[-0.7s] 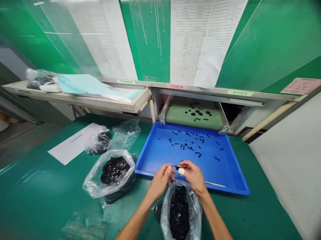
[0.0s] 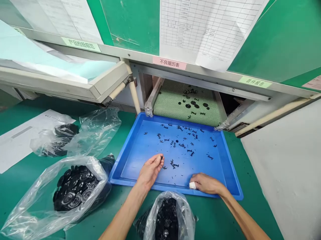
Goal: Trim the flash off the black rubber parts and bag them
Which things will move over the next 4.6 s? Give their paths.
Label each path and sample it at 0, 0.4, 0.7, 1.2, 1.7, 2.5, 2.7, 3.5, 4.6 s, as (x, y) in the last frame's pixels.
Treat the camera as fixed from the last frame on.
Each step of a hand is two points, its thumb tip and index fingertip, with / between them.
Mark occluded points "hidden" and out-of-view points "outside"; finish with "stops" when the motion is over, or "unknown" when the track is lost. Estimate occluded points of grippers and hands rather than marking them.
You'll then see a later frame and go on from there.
thin trimming tool: (205, 188) (200, 180) (196, 175) (185, 170) (184, 172) (183, 173) (182, 173) (186, 151) (186, 167)
small black rubber cap: (177, 141) (177, 141) (177, 141) (177, 141) (177, 141) (177, 141) (177, 141) hidden (170, 159)
left hand: (162, 157)/(162, 155) (166, 156)/(165, 154) (168, 160)/(168, 156) (167, 160)/(166, 157) (166, 160)/(165, 157) (168, 162)/(165, 159) (167, 160)/(163, 159) (162, 152)/(164, 153) (168, 160)/(168, 157)
right hand: (195, 185)/(194, 191) (202, 191)/(201, 196) (193, 172)/(186, 171) (181, 166)/(172, 160) (180, 166)/(172, 161) (176, 165)/(170, 160) (173, 167)/(168, 162) (177, 146)/(172, 146) (175, 164)/(170, 160)

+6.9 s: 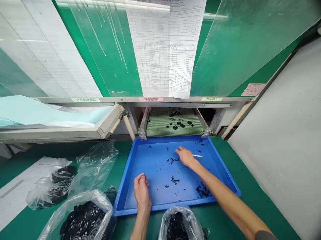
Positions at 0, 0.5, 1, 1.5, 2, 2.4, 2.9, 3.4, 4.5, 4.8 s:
thin trimming tool: (193, 155) (200, 173) (188, 180) (203, 171) (216, 162) (210, 165) (201, 170) (191, 175) (183, 169) (183, 169)
small black rubber cap: hidden hidden hidden (193, 126) (193, 126) (194, 126) (179, 165) (174, 165) (173, 165) (175, 167)
black rubber flash scraps: (188, 175) (199, 187) (212, 189) (213, 186) stops
left hand: (145, 175)/(144, 174) (145, 175)/(144, 175) (145, 175)/(144, 174) (147, 173)/(146, 174) (151, 173)/(149, 172) (155, 170)/(155, 169) (176, 164)/(178, 165) (173, 165)/(174, 163) stops
right hand: (178, 158)/(178, 153) (191, 182)/(189, 185) (182, 190)/(179, 194) (194, 171)/(191, 173) (195, 158)/(196, 154) (197, 126)/(195, 125) (182, 167)/(174, 165) (185, 172)/(179, 171) (183, 168)/(178, 170) (179, 166)/(173, 162)

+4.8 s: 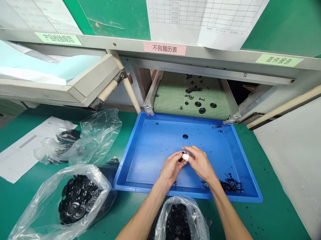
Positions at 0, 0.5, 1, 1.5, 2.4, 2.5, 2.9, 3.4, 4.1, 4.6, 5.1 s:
thin trimming tool: (194, 159) (200, 153) hidden hidden hidden hidden hidden hidden (202, 168) (195, 166) (193, 164)
small black rubber cap: (183, 153) (190, 151) (191, 154) (191, 155) (173, 156) (171, 155) hidden hidden hidden hidden hidden
small black rubber cap: hidden hidden (176, 139) (176, 139) (176, 139) (176, 139) (175, 151) (180, 152) stops
left hand: (183, 153)/(184, 152) (180, 154)/(183, 150) (180, 153)/(183, 150) (174, 150)/(182, 152) (169, 149)/(174, 151) (167, 149)/(171, 151) (171, 148)/(174, 150) (180, 153)/(180, 148) stops
right hand: (189, 154)/(182, 148) (192, 151)/(188, 149) (194, 154)/(191, 152) (193, 156)/(190, 154) (189, 146)/(182, 142) (185, 142)/(179, 138) (181, 151)/(173, 151) (196, 161)/(185, 150) (189, 159)/(183, 154) (187, 157)/(182, 160) (185, 156)/(180, 159)

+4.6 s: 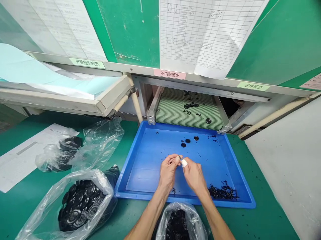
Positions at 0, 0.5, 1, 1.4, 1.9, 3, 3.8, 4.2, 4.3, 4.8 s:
thin trimming tool: (193, 172) (191, 170) (207, 167) (203, 155) (198, 143) (193, 173) (201, 186) (202, 190) (202, 191) (206, 194)
small black rubber cap: (183, 141) (183, 141) (183, 141) (183, 141) (183, 141) (173, 161) (178, 165) stops
left hand: (180, 158)/(178, 156) (180, 158)/(178, 155) (175, 156)/(174, 153) (171, 152)/(172, 154) (162, 156)/(167, 159) (168, 162)/(170, 159) (176, 168)/(176, 164) (178, 170)/(178, 165) (178, 171)/(178, 166) (181, 173)/(179, 166)
right hand: (186, 164)/(181, 166) (184, 163)/(179, 165) (199, 156)/(195, 159) (202, 116)/(197, 117) (193, 141)/(188, 142) (186, 167)/(178, 158) (189, 178)/(180, 170) (191, 181)/(182, 173) (191, 182)/(182, 173) (193, 184)/(184, 174)

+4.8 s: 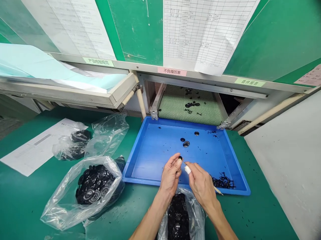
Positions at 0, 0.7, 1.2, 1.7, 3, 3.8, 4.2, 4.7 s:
thin trimming tool: (204, 179) (193, 173) (196, 169) (214, 205) (219, 217) stops
small black rubber cap: (180, 158) (180, 158) (170, 157) hidden hidden hidden hidden hidden
black rubber disc: (197, 133) (197, 133) (197, 133) (197, 133) (196, 136) (184, 168) (184, 166) (174, 161)
left hand: (181, 160)/(180, 155) (182, 161)/(180, 158) (170, 158)/(169, 157) (74, 190)/(84, 191) unknown
right hand: (192, 170)/(184, 162) (187, 168)/(181, 170) (193, 164)/(188, 163) (209, 205)/(203, 199) (195, 135)/(193, 133) (190, 176)/(179, 167) (188, 171)/(181, 164) (187, 146)/(180, 143)

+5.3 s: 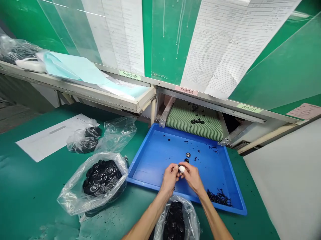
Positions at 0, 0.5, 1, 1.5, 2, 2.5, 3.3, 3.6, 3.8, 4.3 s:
black rubber disc: (180, 171) (186, 179) (177, 167) hidden hidden hidden hidden hidden hidden hidden
black rubber disc: (187, 161) (187, 161) (188, 160) (186, 174) (183, 168) (177, 169) hidden hidden hidden hidden
black rubber disc: (188, 155) (188, 155) (188, 155) (188, 155) (188, 155) (192, 160) (182, 168) (181, 165) (177, 169) hidden
black rubber disc: hidden hidden hidden (203, 123) (203, 123) (203, 123) (203, 123) (203, 123) (204, 124) (187, 168)
left hand: (180, 163)/(180, 169) (186, 172)/(186, 180) (175, 162)/(178, 167) (186, 169)/(188, 171) (181, 165)/(183, 170) (182, 163)/(182, 166) (181, 163)/(182, 171) (180, 161)/(182, 167) (181, 162)/(182, 167) (187, 167)/(187, 172)
right hand: (183, 168)/(178, 166) (189, 175)/(188, 177) (189, 162)/(186, 159) (188, 172)/(187, 170) (190, 163)/(185, 162) (191, 161)/(188, 160) (189, 162)/(183, 162) (207, 128)/(202, 122) (208, 125)/(204, 123) (188, 172)/(184, 171)

